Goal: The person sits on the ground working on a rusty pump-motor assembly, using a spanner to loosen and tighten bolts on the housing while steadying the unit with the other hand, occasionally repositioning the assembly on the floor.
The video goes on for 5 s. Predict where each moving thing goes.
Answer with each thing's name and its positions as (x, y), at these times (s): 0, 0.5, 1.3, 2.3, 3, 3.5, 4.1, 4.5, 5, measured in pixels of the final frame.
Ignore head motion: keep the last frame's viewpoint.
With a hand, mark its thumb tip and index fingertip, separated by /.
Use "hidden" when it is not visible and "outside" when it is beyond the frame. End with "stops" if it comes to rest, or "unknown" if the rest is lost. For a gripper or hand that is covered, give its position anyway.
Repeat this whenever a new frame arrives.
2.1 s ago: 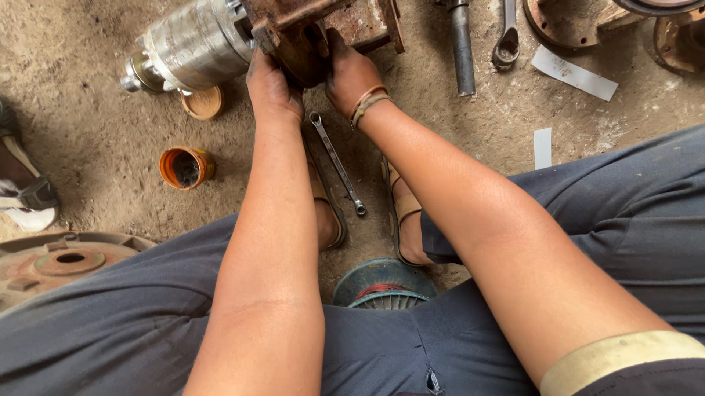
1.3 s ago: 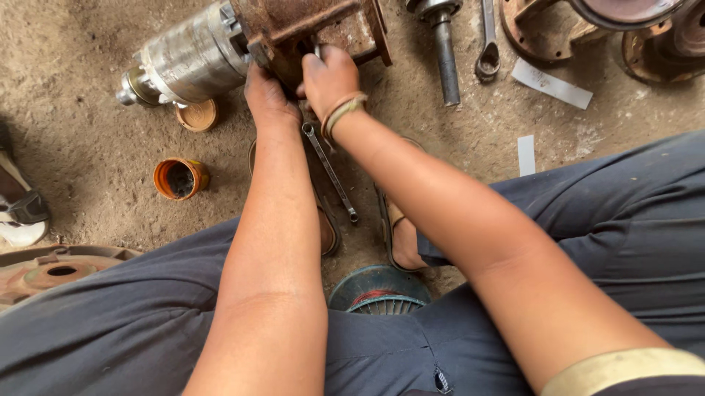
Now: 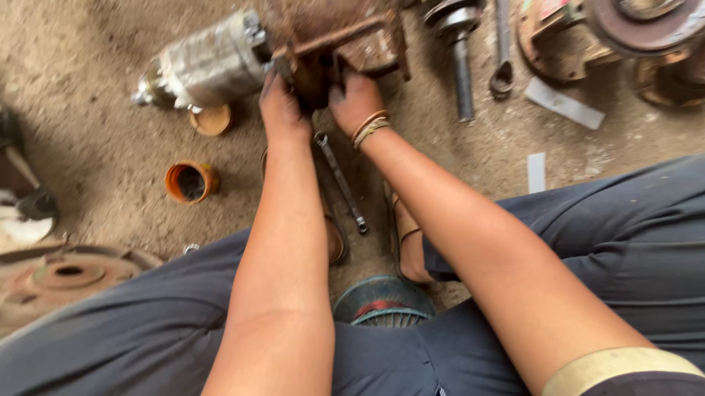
small steel spanner: (336, 68) (339, 69) (343, 70) (337, 114) (338, 69) (340, 70) (344, 67) (347, 65) (333, 65)
right hand: (336, 82)/(338, 68) (343, 93)/(343, 48) (333, 81)/(333, 75) (324, 66)/(325, 78) (343, 87)/(343, 68) (344, 94)/(344, 51) (332, 88)/(334, 87) (343, 73)/(346, 63) (336, 90)/(340, 87)

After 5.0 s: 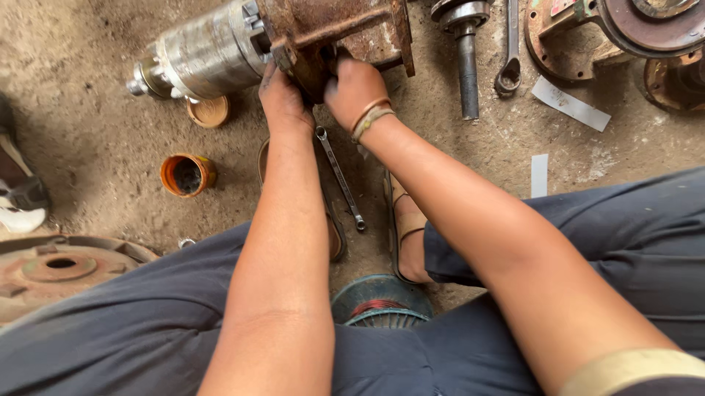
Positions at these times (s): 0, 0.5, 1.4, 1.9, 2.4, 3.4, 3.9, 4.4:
small steel spanner: (335, 57) (335, 56) hidden hidden hidden (344, 143) (331, 54) hidden
rusty pump housing with steel rotor: (284, 36) (282, 37) (280, 49) (278, 54) stops
left hand: (285, 60)/(284, 48) (283, 52)/(283, 37) (280, 58)/(280, 44) (277, 59)/(280, 47) (275, 60)/(280, 46) (270, 53)/(278, 35) stops
right hand: (337, 84)/(341, 80) (335, 72)/(339, 69) (343, 84)/(344, 33) (345, 84)/(345, 43) (341, 85)/(344, 50) (335, 55)/(338, 62) (330, 75)/(330, 62) (334, 68)/(334, 57)

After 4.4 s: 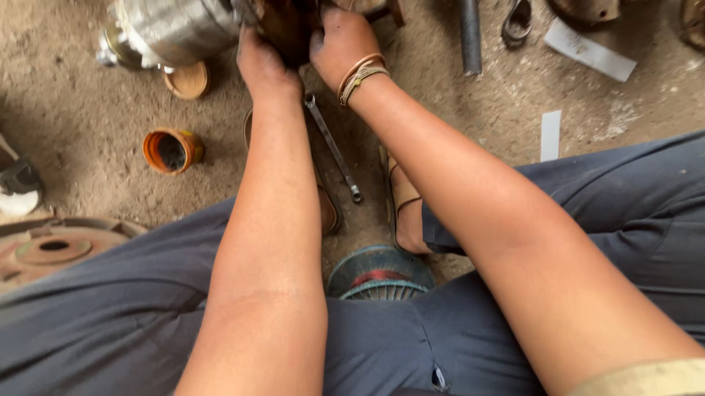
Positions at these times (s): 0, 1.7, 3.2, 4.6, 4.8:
rusty pump housing with steel rotor: (253, 15) (256, 10) (260, 7) outside outside
left hand: (248, 9)/outside (245, 10)/outside (249, 13)/outside (256, 26)/(253, 4) (255, 22)/(261, 2)
right hand: (320, 24)/(320, 11) (308, 1)/outside (327, 44)/(326, 37) (336, 46)/outside (333, 46)/outside

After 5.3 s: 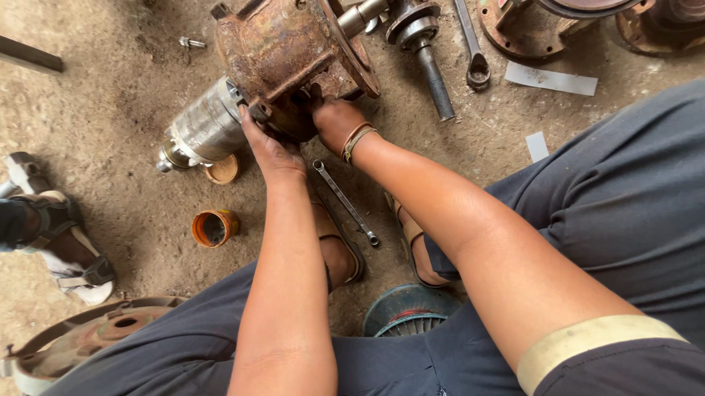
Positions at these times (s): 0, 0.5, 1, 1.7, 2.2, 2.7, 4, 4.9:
small steel spanner: hidden hidden hidden (298, 142) (298, 103) (300, 99) hidden hidden
rusty pump housing with steel rotor: (264, 75) (267, 75) (266, 74) (263, 73) (262, 78) (259, 80) (261, 80) (266, 90)
right hand: (326, 123)/(323, 119) (306, 121)/(307, 120) (316, 117)/(318, 109) (287, 105)/(290, 107) (310, 128)/(314, 121) (317, 129)/(313, 117) (321, 125)/(316, 119) (329, 124)/(321, 93)

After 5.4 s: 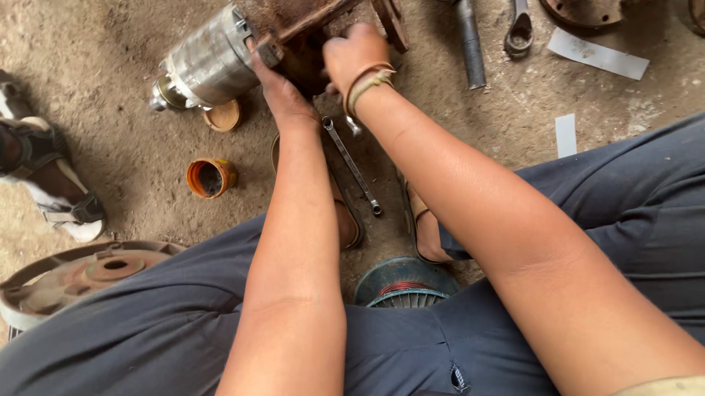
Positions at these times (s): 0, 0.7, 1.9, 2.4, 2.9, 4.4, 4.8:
small steel spanner: (350, 119) hidden hidden hidden (342, 118) (354, 124) (350, 43)
rusty pump housing with steel rotor: (273, 33) (276, 40) (276, 40) (277, 41) (283, 18) (280, 36) (279, 35)
right hand: (338, 48)/(339, 43) (341, 78)/(336, 32) (342, 78)/(337, 39) (340, 68)/(337, 67) (329, 61)/(333, 66) (323, 52)/(329, 50) (343, 48)/(350, 51)

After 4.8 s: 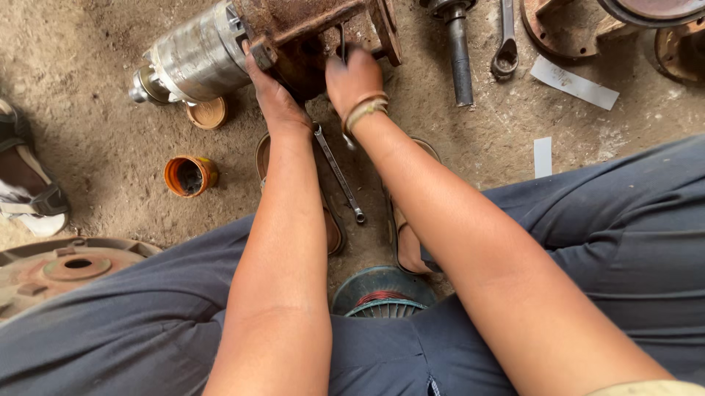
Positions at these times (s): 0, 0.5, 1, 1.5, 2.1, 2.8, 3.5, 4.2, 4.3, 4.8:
small steel spanner: (343, 51) (329, 58) hidden hidden (344, 114) (402, 87) (466, 58) (441, 94) (428, 84) (359, 38)
rusty pump housing with steel rotor: (271, 35) (269, 51) (267, 57) (268, 55) (277, 37) (304, 19) outside (324, 7) (314, 26) (305, 43)
left hand: (243, 54)/(267, 34) (242, 51)/(266, 32) (245, 49)/(270, 31) (247, 48)/(276, 28) (251, 49)/(274, 32) (262, 44)/(276, 24) (297, 30)/outside (282, 44)/(303, 26) (277, 42)/(296, 24) (281, 35)/(314, 19)
right hand: (336, 55)/(342, 58) (329, 77)/(331, 30) (330, 76)/(328, 47) (329, 78)/(330, 65) (336, 67)/(331, 70) (358, 83)/(364, 69) (406, 8)/(408, 6) (404, 52)/(412, 41) (386, 52)/(396, 42) (372, 63)/(379, 55)

